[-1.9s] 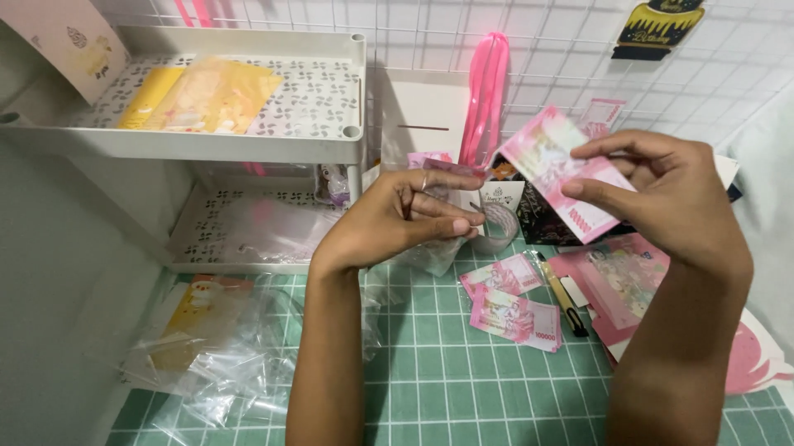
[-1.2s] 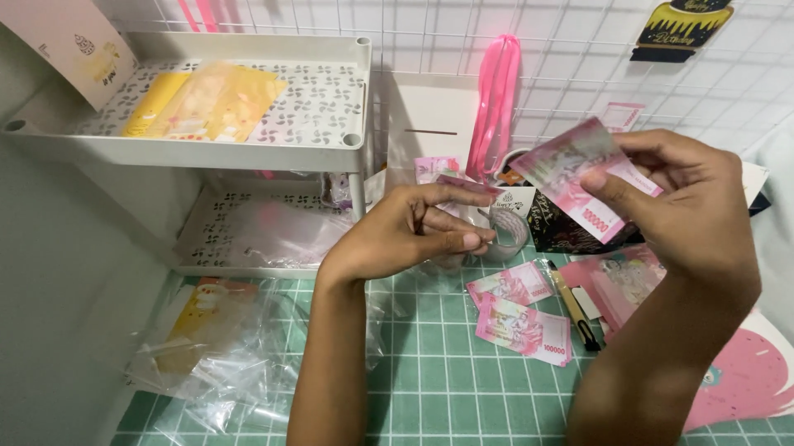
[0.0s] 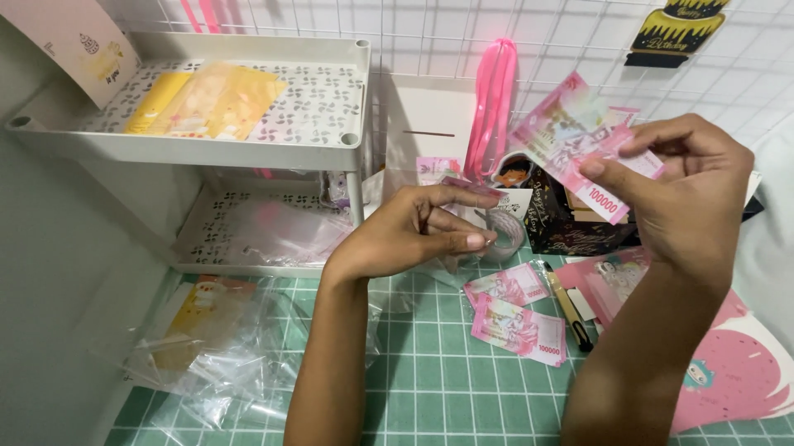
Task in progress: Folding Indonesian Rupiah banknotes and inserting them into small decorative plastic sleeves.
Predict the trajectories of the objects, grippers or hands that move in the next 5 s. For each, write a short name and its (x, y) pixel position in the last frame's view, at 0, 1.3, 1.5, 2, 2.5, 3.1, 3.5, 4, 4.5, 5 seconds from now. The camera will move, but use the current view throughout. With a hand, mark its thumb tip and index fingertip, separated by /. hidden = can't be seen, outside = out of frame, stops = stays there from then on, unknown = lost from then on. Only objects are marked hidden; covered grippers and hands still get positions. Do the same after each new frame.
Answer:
pink 100,000 rupiah banknote: (586, 149) (559, 151) (542, 166) (569, 159) (554, 172) (539, 193) (530, 201) (523, 204) (519, 212) (503, 205)
strip of clear plastic sleeves: (462, 213) (466, 213) (466, 215) (471, 217) (470, 216) (471, 232) (475, 236) (470, 234) stops
left hand: (482, 245)/(500, 205) (488, 229)/(500, 213) (489, 230)/(501, 225) (486, 238)/(504, 217) (486, 235)/(492, 225) (491, 249)/(504, 247) (499, 255)/(495, 268) (492, 242)/(502, 249) (498, 252)/(502, 253) (499, 237)/(500, 237)
right hand: (581, 160)/(628, 148) (551, 147)/(575, 142) (537, 163)/(556, 153) (564, 152)/(573, 146) (551, 168)/(559, 164) (535, 189)/(534, 177) (527, 206)/(527, 201) (518, 207)/(522, 202) (516, 214)/(514, 205) (515, 194)/(533, 163)

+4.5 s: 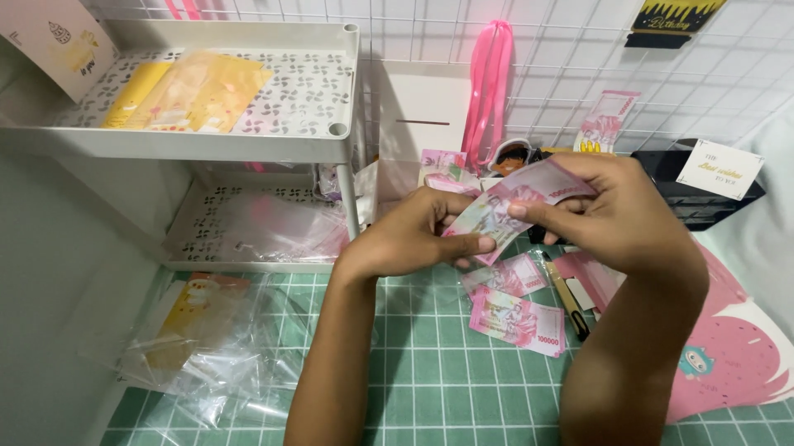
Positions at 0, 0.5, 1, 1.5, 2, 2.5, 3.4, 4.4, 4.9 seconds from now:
pink 100,000 rupiah banknote: (516, 206) (499, 199) (482, 185) (478, 190) (469, 216) (463, 229) (459, 237) (449, 222) (447, 173)
strip of clear plastic sleeves: (466, 230) (466, 226) (464, 215) (462, 211) (463, 214) (462, 217) (460, 220) (446, 209) (445, 194)
left hand: (494, 247)/(499, 248) (495, 232)/(496, 231) (445, 165)/(447, 217) (425, 139)/(485, 201) (427, 142)/(426, 206) (414, 144)/(504, 175) (421, 146)/(505, 173) (416, 141)/(480, 149) (460, 255)/(477, 223)
right hand: (513, 207)/(511, 198) (512, 187)/(531, 154) (521, 157)/(520, 141) (507, 165)/(511, 141) (489, 176)/(495, 165) (467, 217)/(480, 178) (470, 201)/(489, 190) (469, 201)/(476, 185) (482, 163)/(487, 131)

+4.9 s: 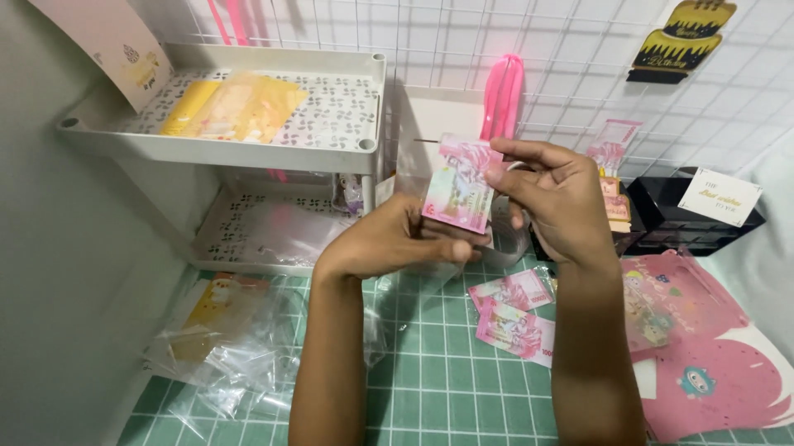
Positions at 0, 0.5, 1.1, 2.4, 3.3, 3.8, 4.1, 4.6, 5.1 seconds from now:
left hand: (471, 257)/(487, 231) (473, 227)/(488, 201) (473, 229)/(473, 183) (482, 229)/(487, 217) (479, 222)/(488, 179) (475, 202)/(487, 180) (472, 205)/(485, 187) (474, 207)/(487, 198) (483, 223)/(487, 210)
right hand: (493, 179)/(498, 151) (491, 180)/(491, 167) (463, 206)/(459, 180) (462, 210)/(455, 185) (569, 160)/(604, 126) (535, 310)/(533, 298) (537, 338)/(533, 313) (532, 339)/(536, 318) (535, 317)/(543, 326)

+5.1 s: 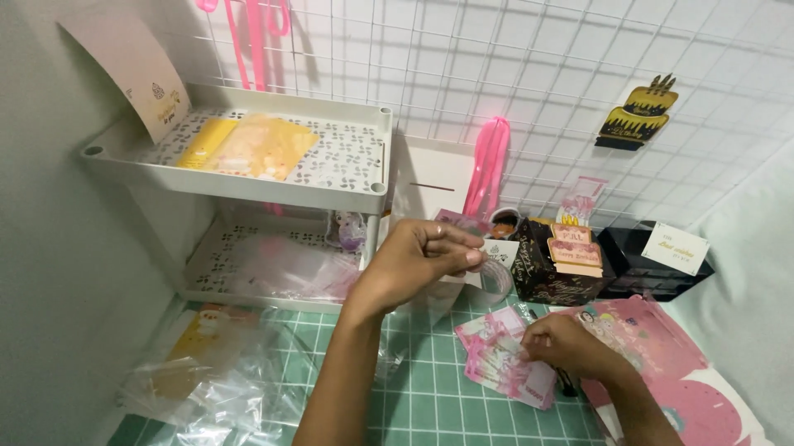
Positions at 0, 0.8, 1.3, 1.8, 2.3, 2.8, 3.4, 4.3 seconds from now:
pink 100,000 rupiah banknote: (511, 364) (562, 225) (555, 228) (542, 244) (537, 263) (545, 287) (551, 287) (531, 291)
strip of clear plastic sleeves: (452, 245) (459, 249) (458, 252) (457, 259) (462, 278) (468, 295) (471, 297) (465, 309)
left hand: (481, 261)/(484, 250) (483, 273)/(485, 262) (480, 277)/(482, 265) (484, 279)/(481, 278) (484, 297)/(479, 297) (481, 320)/(451, 314) (475, 320)/(466, 316) (466, 327)/(449, 324)
right hand: (519, 353)/(526, 363) (556, 257)/(565, 233) (548, 232)/(557, 214) (533, 247)/(531, 224) (524, 256)/(511, 245) (526, 270)/(510, 263) (529, 272)/(516, 263) (515, 284)/(509, 273)

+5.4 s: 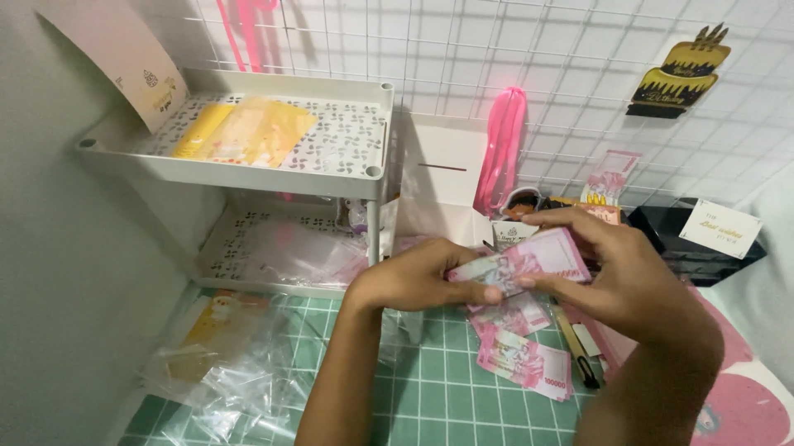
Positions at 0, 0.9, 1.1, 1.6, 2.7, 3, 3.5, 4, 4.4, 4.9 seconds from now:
pink 100,000 rupiah banknote: (519, 268) (508, 221) (507, 223) (499, 230) (483, 245) (481, 250) (474, 257) stops
strip of clear plastic sleeves: (478, 292) (474, 244) (475, 244) (478, 246) (476, 247) stops
left hand: (496, 298)/(492, 302) (448, 192)/(445, 247) (451, 194)/(452, 253) (452, 192)/(455, 250) (448, 187)/(441, 238) (447, 187)/(452, 250) (441, 183)/(450, 241) (460, 202)/(517, 234) (456, 195)/(456, 254) (451, 193)/(506, 213)
right hand: (525, 285)/(519, 222) (521, 221)/(540, 188) (527, 216)/(545, 171) (518, 212)/(524, 180) (512, 207)/(522, 190) (503, 210)/(505, 209) (484, 245)/(495, 208) (484, 241)/(499, 228) (486, 227)/(496, 208) (493, 218)/(494, 216)

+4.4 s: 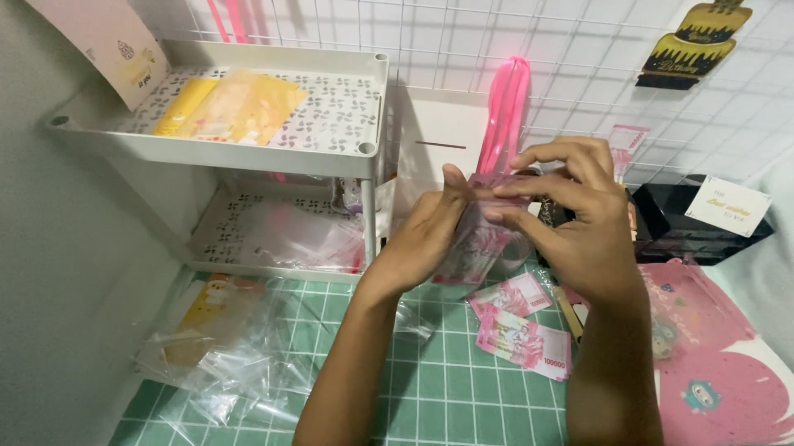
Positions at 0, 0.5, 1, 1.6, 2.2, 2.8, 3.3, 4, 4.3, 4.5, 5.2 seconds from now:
pink 100,000 rupiah banknote: (475, 243) (470, 244) (471, 250) (466, 253) (465, 253) (462, 254) (449, 233) (471, 194) (462, 193) (439, 183) hidden
strip of clear plastic sleeves: (475, 228) (470, 228) (471, 230) (467, 231) (466, 231) (465, 230) (453, 214) (464, 209) (458, 216) (447, 212) (447, 210)
left hand: (453, 172)/(453, 235) (448, 170)/(506, 192) (456, 183)/(458, 241) (451, 174)/(516, 198) (448, 169)/(510, 196) (441, 167)/(513, 183) (398, 140)/(493, 165) (488, 236)/(489, 215) (484, 249)/(494, 223) (481, 243)/(489, 210) (477, 197)/(483, 195)
right hand: (486, 206)/(496, 185) (493, 196)/(494, 194) (485, 213)/(498, 202) (480, 217)/(489, 209) (477, 213)/(491, 210) (492, 210)/(530, 193) (470, 232)/(512, 202) (502, 181)/(507, 166) (521, 165)/(535, 145) (676, 143)/(695, 145) (525, 358)/(531, 324)

